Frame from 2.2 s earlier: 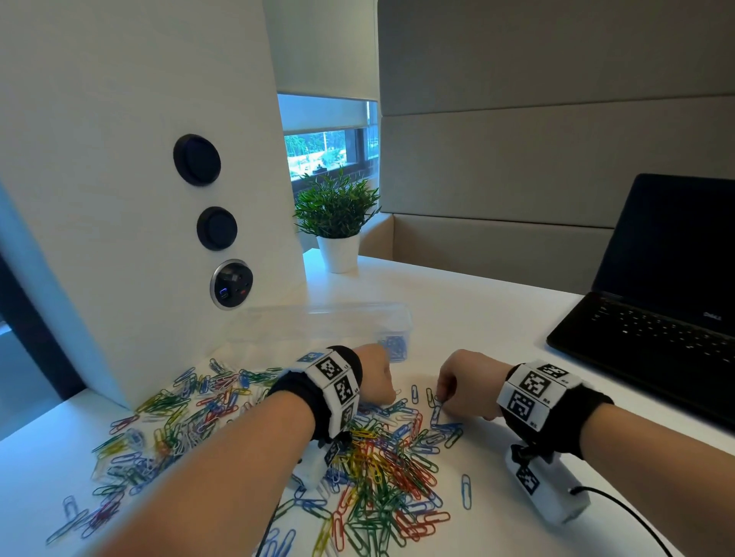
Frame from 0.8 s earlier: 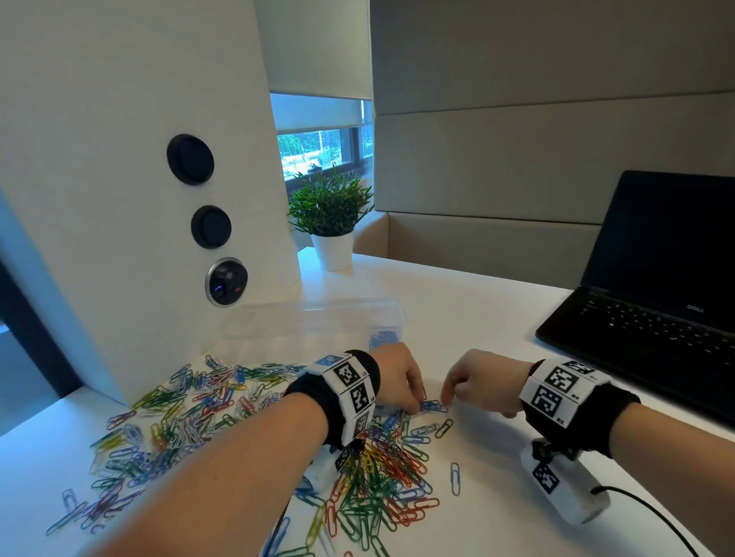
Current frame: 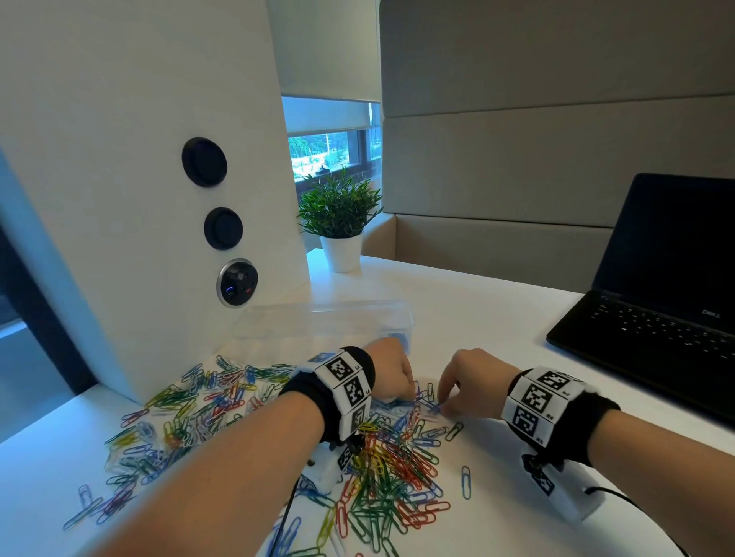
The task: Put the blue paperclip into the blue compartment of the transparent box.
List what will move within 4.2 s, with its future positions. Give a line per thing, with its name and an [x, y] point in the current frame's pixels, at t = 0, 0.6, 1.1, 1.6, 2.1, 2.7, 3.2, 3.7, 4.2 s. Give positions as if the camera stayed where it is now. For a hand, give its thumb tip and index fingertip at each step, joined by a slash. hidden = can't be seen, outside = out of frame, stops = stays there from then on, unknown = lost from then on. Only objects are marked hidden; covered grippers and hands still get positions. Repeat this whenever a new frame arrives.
bunch of blue paperclips: hidden [400, 366] [346, 345] [348, 347] hidden hidden hidden hidden [372, 367]
left hand: [417, 389]/[410, 391] [391, 365]/[385, 371] [359, 334]/[344, 342] [357, 336]/[345, 338] [375, 364]/[375, 362] [364, 369]/[361, 376] [380, 385]/[365, 389] [365, 384]/[357, 379] [371, 368]/[367, 373]
right hand: [438, 406]/[435, 400] [440, 379]/[451, 381] [432, 361]/[452, 360] [413, 373]/[418, 378] [414, 395]/[416, 391] [417, 384]/[423, 391] [418, 382]/[422, 390] [422, 399]/[425, 399] [423, 351]/[427, 352]

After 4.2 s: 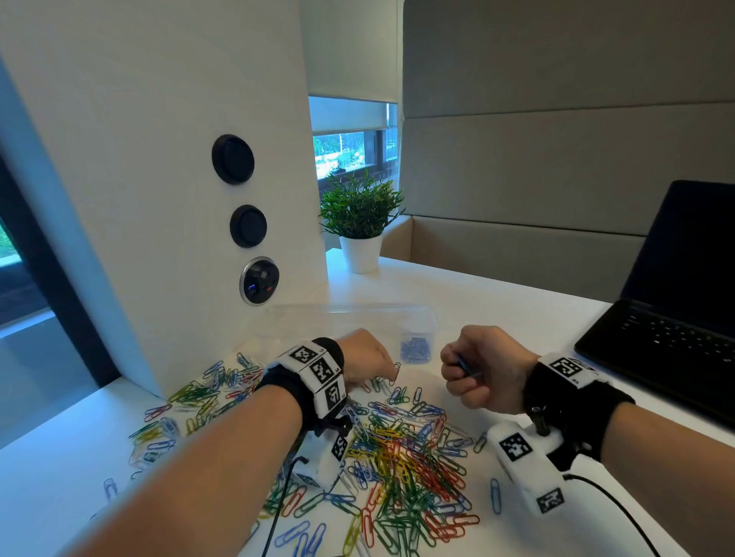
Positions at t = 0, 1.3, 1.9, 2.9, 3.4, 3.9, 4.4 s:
bunch of blue paperclips: [395, 371] hidden hidden hidden hidden [425, 371] [388, 354]
bunch of blue paperclips: [465, 365] hidden hidden hidden [493, 358] [477, 372] hidden
left hand: [395, 372]/[390, 377] [402, 376]/[392, 382] [383, 391]/[383, 383] [411, 359]/[403, 365] [423, 385]/[417, 384] [410, 373]/[396, 379] [378, 367]/[363, 375]
right hand: [452, 358]/[456, 359] [437, 396]/[448, 411] [442, 394]/[445, 399] [453, 387]/[462, 394] [469, 346]/[490, 355] [460, 364]/[463, 369] [477, 381]/[450, 398]

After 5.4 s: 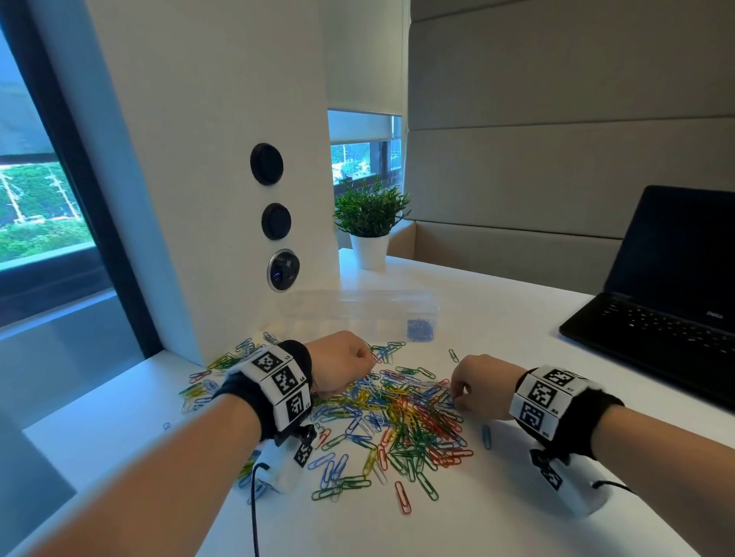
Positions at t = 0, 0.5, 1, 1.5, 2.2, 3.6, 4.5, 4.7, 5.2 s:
bunch of blue paperclips: hidden hidden hidden hidden hidden hidden [403, 277] [405, 284] [411, 300]
left hand: [372, 361]/[367, 372] [371, 360]/[367, 373] [376, 357]/[371, 368] [373, 359]/[370, 371] [383, 360]/[376, 373] [388, 374]/[380, 389] [392, 284]/[392, 285] [411, 295]/[404, 294] [390, 284]/[400, 289]
right hand: [453, 398]/[452, 399] [458, 395]/[464, 403] [464, 402]/[465, 403] [449, 408]/[457, 404] [469, 416]/[481, 413] [478, 435]/[488, 435] [435, 290]/[440, 301] [432, 287]/[430, 294] [433, 263]/[419, 271]

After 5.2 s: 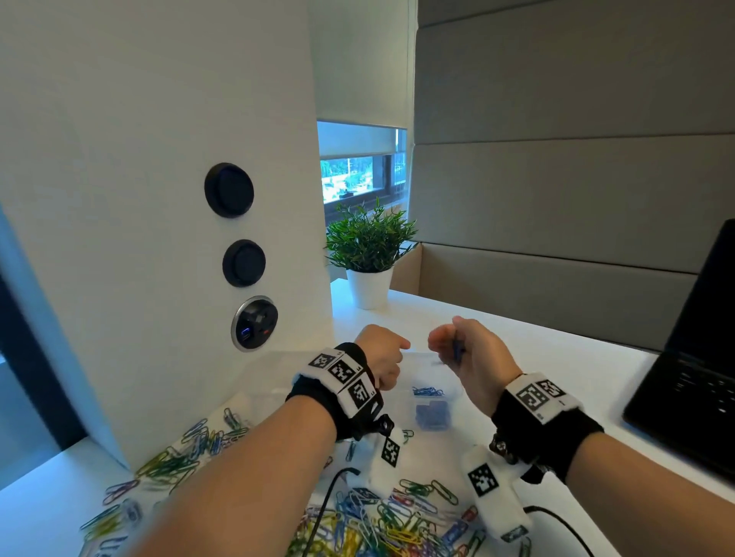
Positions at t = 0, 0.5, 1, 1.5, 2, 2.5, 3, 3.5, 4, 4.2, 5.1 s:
bunch of blue paperclips: [420, 367] [427, 384] [438, 409] stops
bunch of blue paperclips: [457, 348] [438, 412] stops
bunch of green paperclips: hidden hidden hidden hidden hidden hidden hidden hidden [407, 455] [403, 437] [319, 452]
left hand: [392, 346]/[406, 350] [420, 319]/[419, 343] [384, 377]/[392, 386] [358, 471]/[361, 442] [395, 450]/[396, 432] [375, 440]/[385, 439] [404, 462]/[417, 445] [412, 467]/[415, 464] [393, 447]/[401, 448] [391, 435]/[404, 429] [329, 436]/[342, 455]
right hand: [451, 323]/[432, 336] [467, 358]/[449, 346] [477, 419]/[473, 391] [468, 464]/[458, 463] [478, 483]/[469, 474] [453, 467]/[452, 485] [445, 501]/[451, 495] [466, 477]/[461, 489] [458, 477]/[465, 485] [451, 470]/[455, 477] [415, 462]/[433, 474]

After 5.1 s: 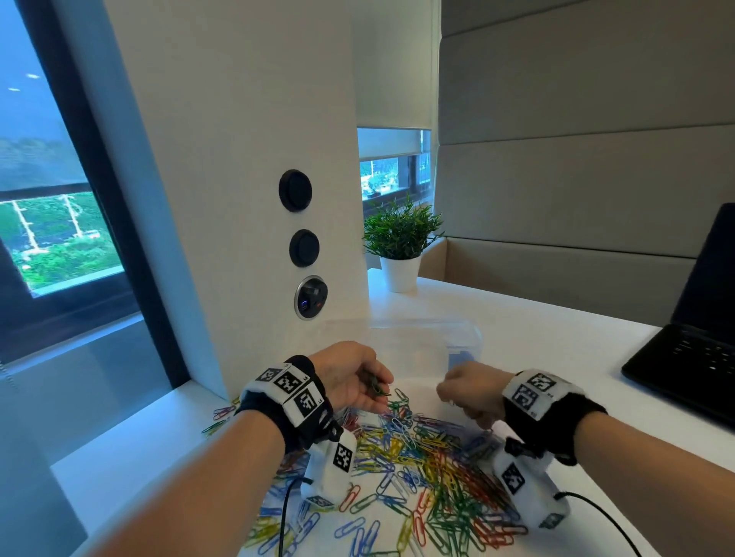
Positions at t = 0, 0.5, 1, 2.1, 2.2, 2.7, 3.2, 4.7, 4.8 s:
bunch of green paperclips: [371, 382] [398, 437] [436, 511] [382, 465] [377, 460] [372, 457] hidden hidden hidden
bunch of green paperclips: hidden [456, 398] hidden hidden hidden hidden [502, 480] hidden hidden
left hand: [377, 372]/[388, 384] [373, 395]/[373, 398] [451, 540]/[461, 507] [404, 469]/[399, 482] [397, 451]/[388, 469] [392, 446]/[378, 455] [441, 489]/[416, 506] [403, 449]/[396, 466] [394, 438]/[386, 463]
right hand: [444, 394]/[457, 400] [441, 396]/[437, 401] [479, 526]/[472, 516] [456, 528]/[455, 521] [453, 547]/[458, 529] [473, 505]/[496, 508] [478, 465]/[486, 478] [489, 507]/[503, 546] [492, 512]/[494, 547]

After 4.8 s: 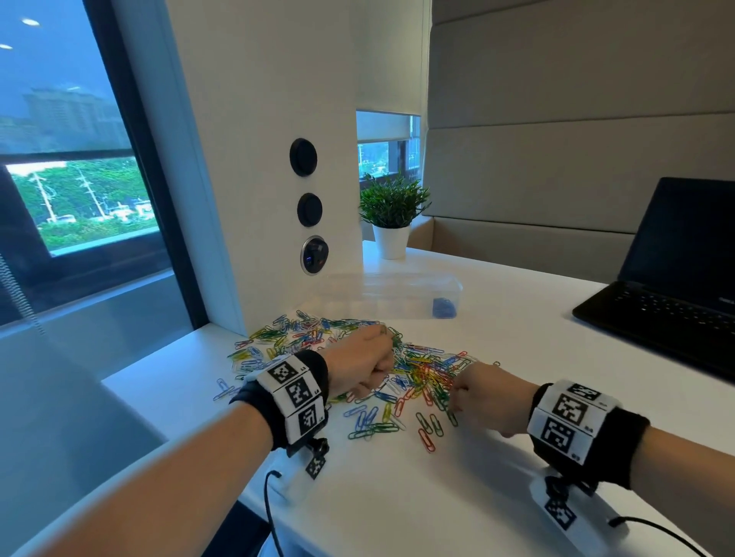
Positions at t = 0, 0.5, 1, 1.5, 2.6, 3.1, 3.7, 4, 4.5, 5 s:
bunch of green paperclips: hidden [368, 346] [359, 374] hidden hidden hidden hidden [382, 444] [389, 319] [408, 265]
left hand: [390, 341]/[385, 355] [386, 329]/[372, 340] [386, 397]/[380, 395] [392, 421]/[389, 417] [362, 433]/[356, 434] [388, 449]/[380, 446] [393, 459]/[384, 452] [386, 448]/[366, 452] [387, 315]/[379, 325] [404, 269]/[397, 268]
right hand: [462, 392]/[463, 415] [468, 399]/[473, 415] [426, 411]/[430, 413] [444, 413]/[455, 421] [422, 405]/[429, 405] [437, 407]/[444, 413] [431, 409]/[443, 415] [436, 396]/[448, 408] [443, 311]/[466, 307] [426, 275]/[434, 274]

